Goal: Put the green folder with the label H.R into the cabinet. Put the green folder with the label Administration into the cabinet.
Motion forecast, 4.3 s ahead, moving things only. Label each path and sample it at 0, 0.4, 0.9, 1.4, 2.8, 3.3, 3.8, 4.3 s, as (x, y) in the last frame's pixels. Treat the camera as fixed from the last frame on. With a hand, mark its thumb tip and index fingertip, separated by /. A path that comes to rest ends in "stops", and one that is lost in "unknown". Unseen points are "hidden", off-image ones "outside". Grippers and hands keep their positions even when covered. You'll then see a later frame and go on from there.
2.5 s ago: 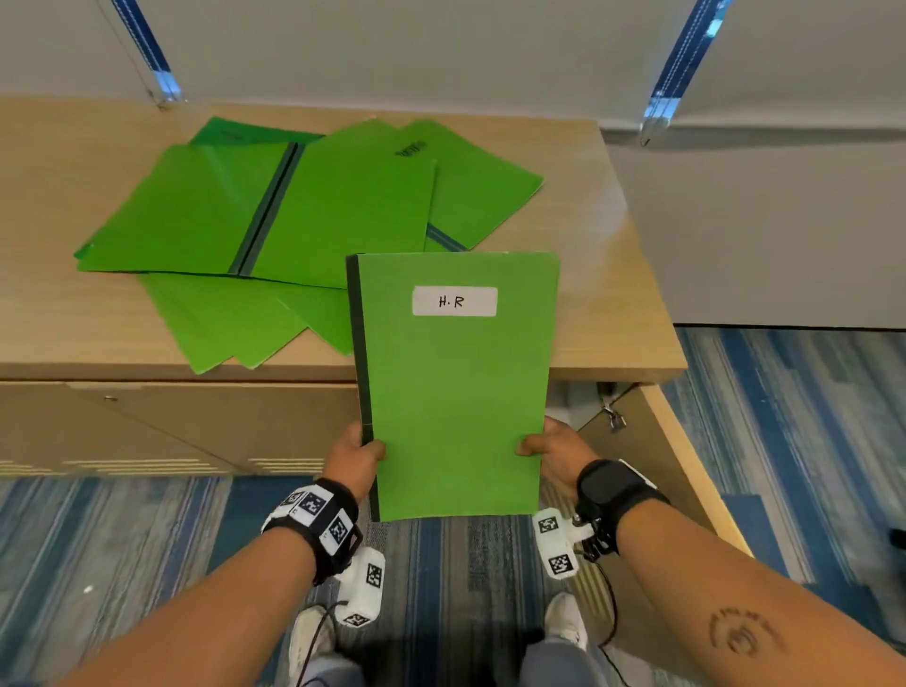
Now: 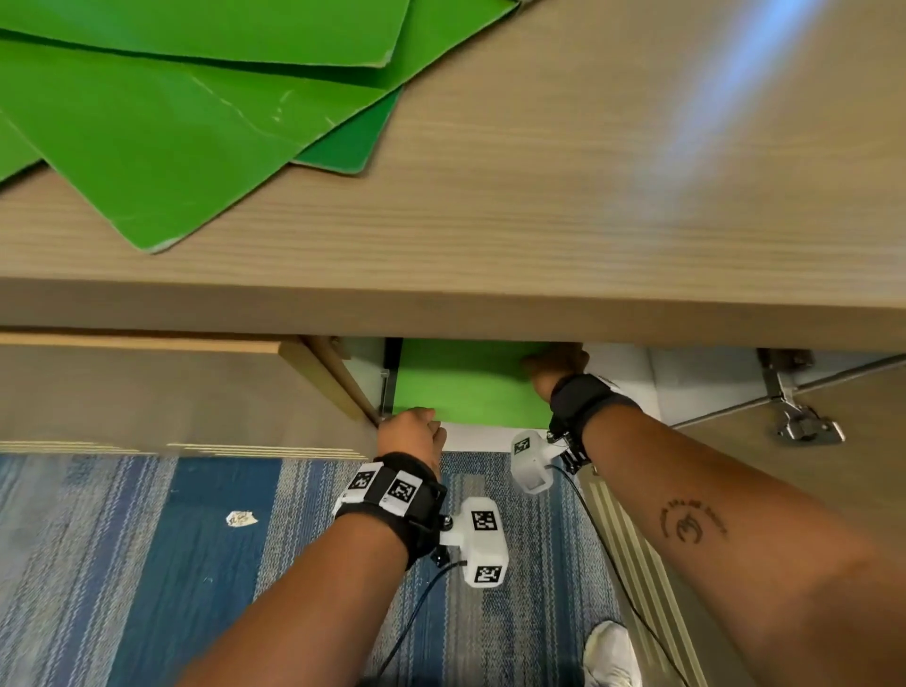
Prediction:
green folder labeled H.R: (467, 380) (473, 339) (481, 312) stops
plain green folder with dark spine: (198, 28) (198, 28) (198, 28) (198, 28) (346, 183) (419, 316) (469, 419) (477, 499)
left hand: (432, 419)/(442, 412) (431, 424)/(437, 413) (275, 445)/(278, 428) (64, 311)/outside unknown
right hand: (527, 359)/(546, 345) (530, 362)/(554, 338) (365, 536)/(349, 552) (168, 179)/(254, 56) (868, 529)/(807, 359) (782, 668)/(792, 441) (560, 517)/(549, 469) (540, 533)/(534, 533)

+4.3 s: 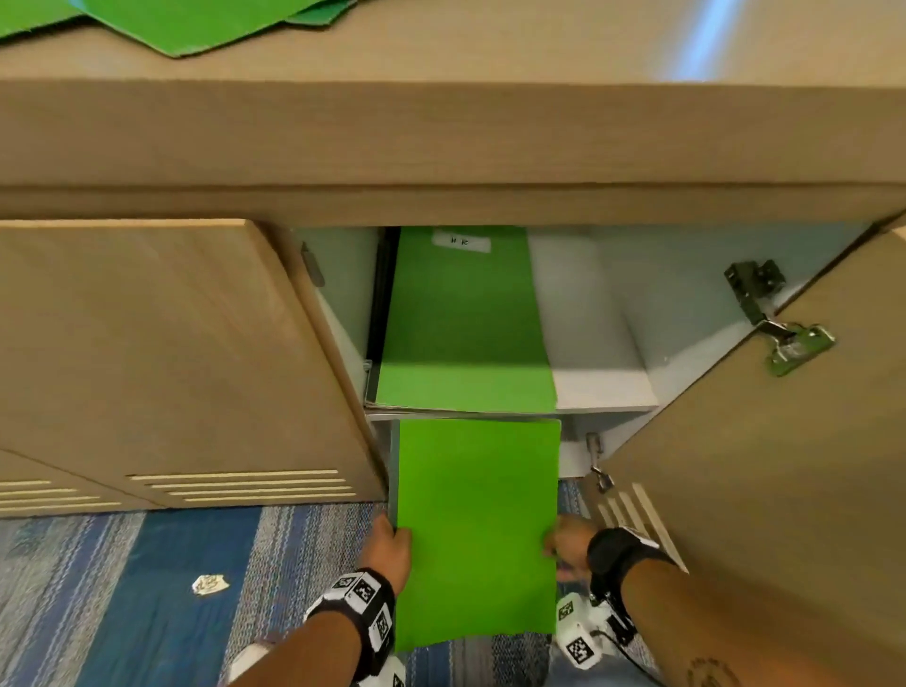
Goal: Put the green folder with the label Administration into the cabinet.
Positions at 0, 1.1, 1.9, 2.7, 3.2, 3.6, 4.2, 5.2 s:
plain green folder with dark spine: (476, 527) (450, 456) (446, 449) (429, 457) stops
green folder labeled Administration: (198, 21) (198, 21) (198, 21) (198, 21) (198, 21) (336, 132) (320, 159) (280, 32)
left hand: (406, 531)/(406, 526) (407, 533)/(387, 509) (404, 491)/(392, 471) (216, 341)/(231, 303) (47, 122)/(79, 131) (1, 183)/(65, 199) outside unknown
right hand: (547, 548)/(540, 547) (503, 472)/(505, 460) (468, 465)/(487, 447) (179, 238)/(153, 259) (50, 80)/(131, 67) outside unknown

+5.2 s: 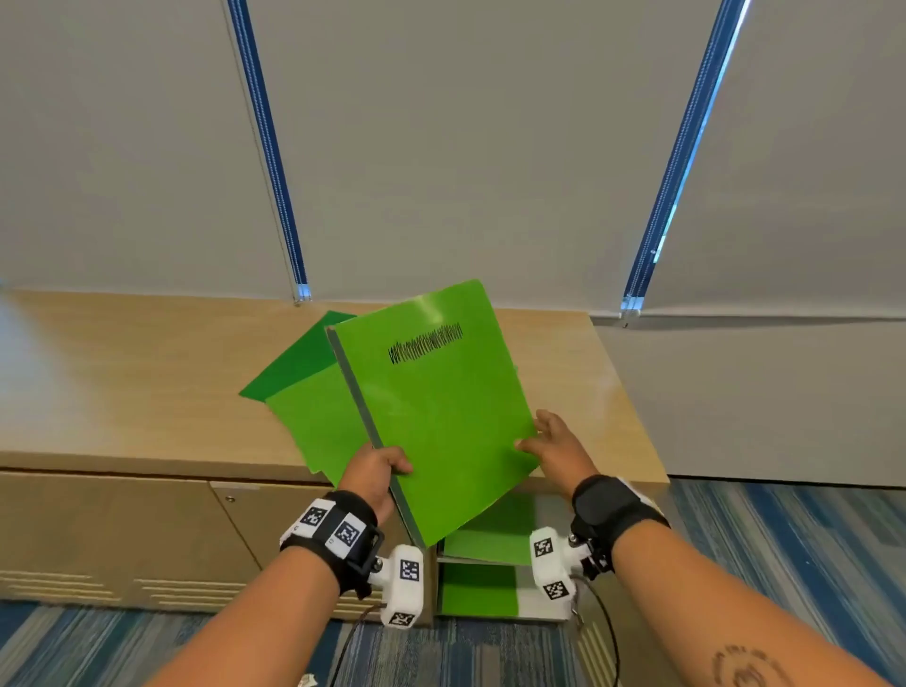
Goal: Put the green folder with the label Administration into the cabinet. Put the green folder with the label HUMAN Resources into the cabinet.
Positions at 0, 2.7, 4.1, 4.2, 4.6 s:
green folder labeled Administration: (432, 408) (477, 580) (456, 563) stops
plain green folder with gray spine: (314, 414) hidden (388, 391) (390, 397) (408, 405)
left hand: (411, 473)/(402, 456) (462, 627)/(454, 621) (417, 466)/(382, 425) (399, 474)/(386, 429) (385, 473)/(389, 437)
right hand: (519, 443)/(537, 413) (502, 601)/(513, 584) (438, 440)/(450, 429) (440, 433)/(458, 426) (462, 408)/(462, 414)

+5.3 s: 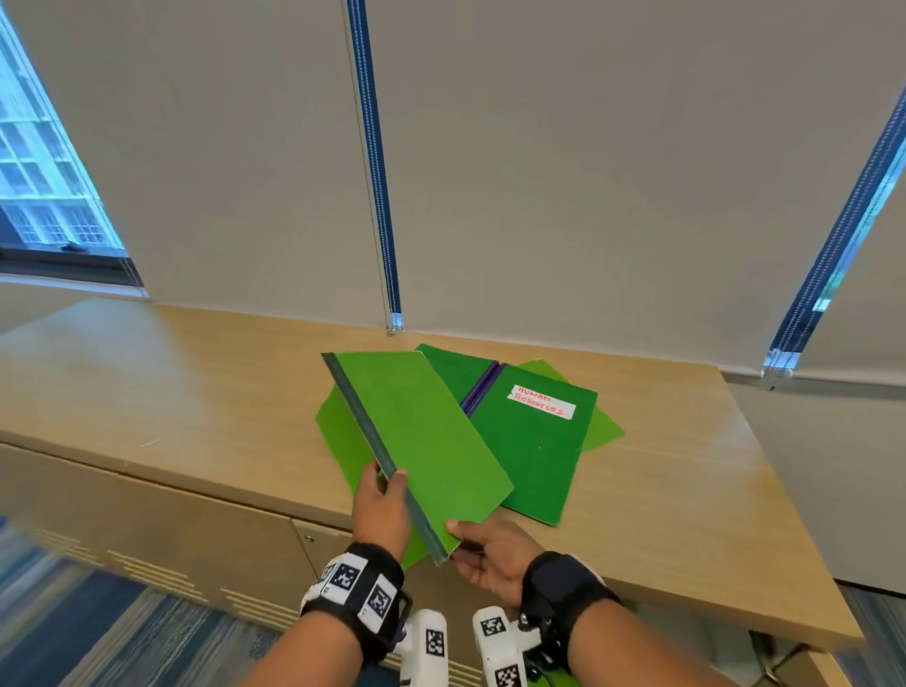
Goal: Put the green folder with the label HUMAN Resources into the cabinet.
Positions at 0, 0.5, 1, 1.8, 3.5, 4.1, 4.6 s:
plain green folder with gray spine: (413, 442) (382, 456) (513, 573) outside (557, 678) (562, 663) (562, 663)
left hand: (403, 468)/(382, 459) (329, 494)/(342, 476) (423, 577)/(432, 559) outside outside outside (538, 618)/(535, 606)
right hand: (447, 527)/(456, 535) (467, 473)/(492, 451) (573, 600)/(560, 563) outside (587, 678)/(611, 664) outside (548, 624)/(543, 610)

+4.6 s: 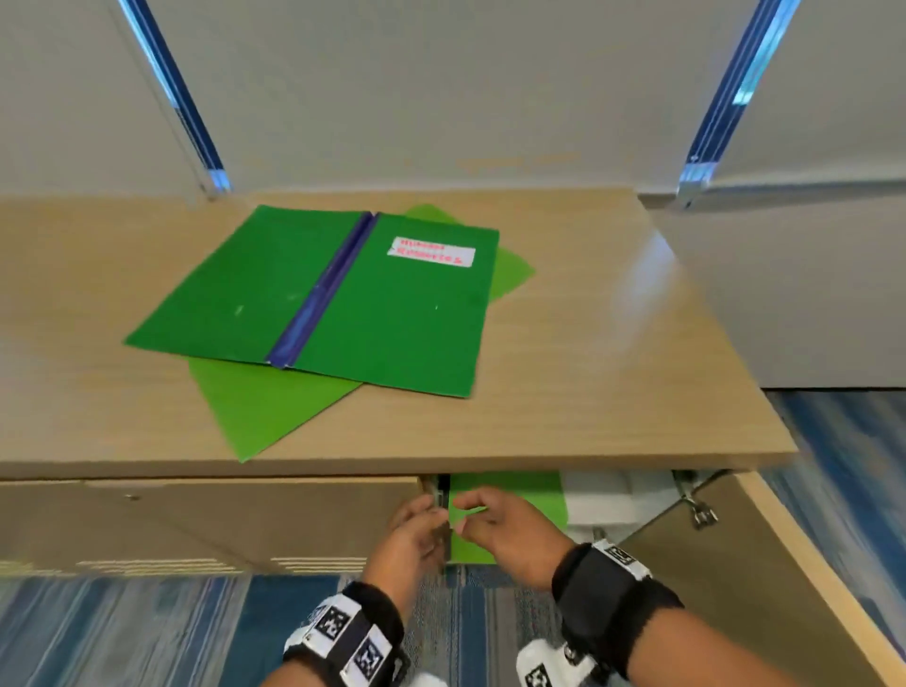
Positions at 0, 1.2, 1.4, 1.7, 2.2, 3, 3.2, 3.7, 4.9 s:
dark green folder labeled HUMAN Resources: (328, 297) (341, 307) (342, 309) (310, 316) (328, 268) (353, 510) (406, 582) (494, 660) (510, 558)
left hand: (447, 519)/(443, 504) (357, 370)/(324, 378) (350, 339)/(279, 328) (346, 319)/(274, 317) (238, 306)/(214, 280) (265, 548)/(278, 517) (316, 614)/(330, 595) (422, 680)/(426, 678) (464, 599)/(468, 589)
right hand: (458, 526)/(452, 508) (488, 391)/(482, 362) (491, 395)/(501, 365) (491, 389)/(477, 365) (445, 400)/(441, 381) (477, 522)/(457, 477) (501, 595)/(506, 549) outside/(548, 660) (547, 563)/(547, 551)

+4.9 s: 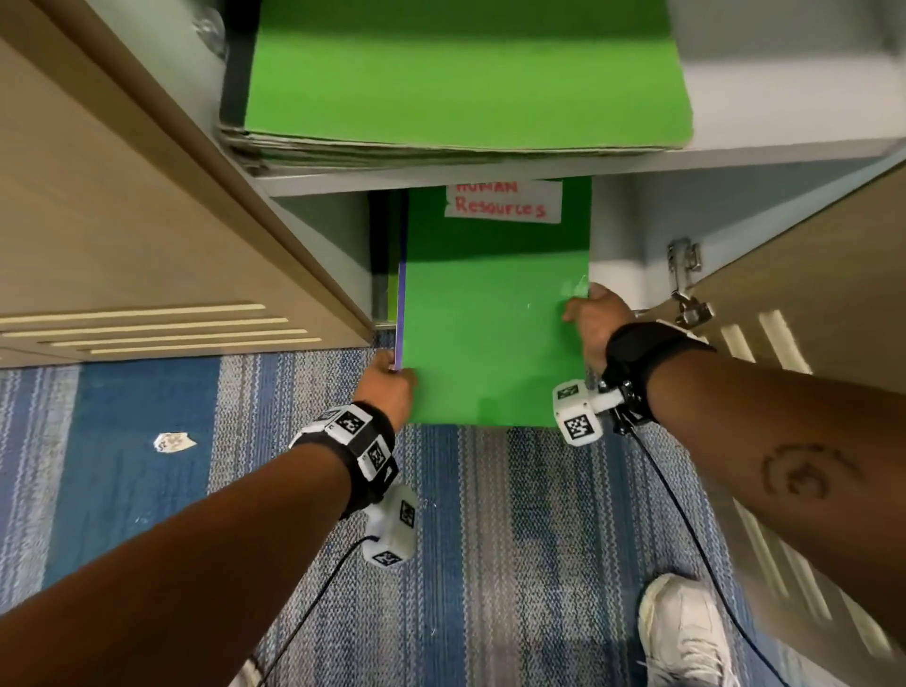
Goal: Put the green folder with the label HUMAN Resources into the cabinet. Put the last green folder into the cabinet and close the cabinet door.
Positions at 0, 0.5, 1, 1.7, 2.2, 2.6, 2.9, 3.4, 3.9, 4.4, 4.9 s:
dark green folder labeled HUMAN Resources: (493, 297) (468, 263) (445, 253) (390, 235) stops
right hand: (567, 317)/(567, 300) (546, 243)/(554, 240) (504, 256)/(527, 226) (506, 305)/(535, 285) unknown

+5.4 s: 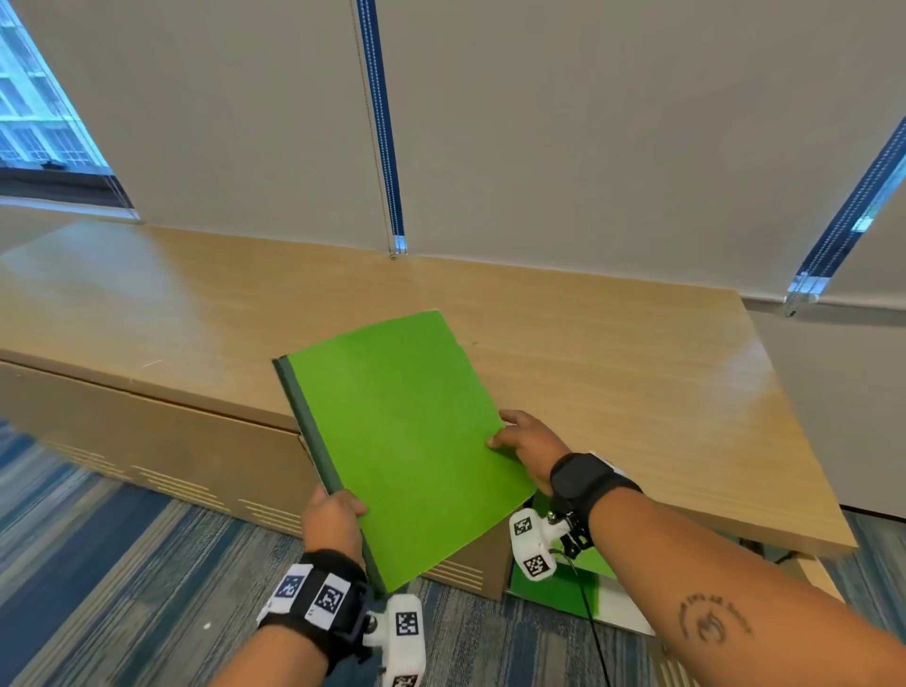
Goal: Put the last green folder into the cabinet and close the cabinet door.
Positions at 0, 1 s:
plain green folder with dark gray spine: (406, 446) (567, 580)
left hand: (357, 511)/(354, 501) (501, 615)/(495, 606)
right hand: (486, 444)/(496, 419) (623, 643)/(621, 621)

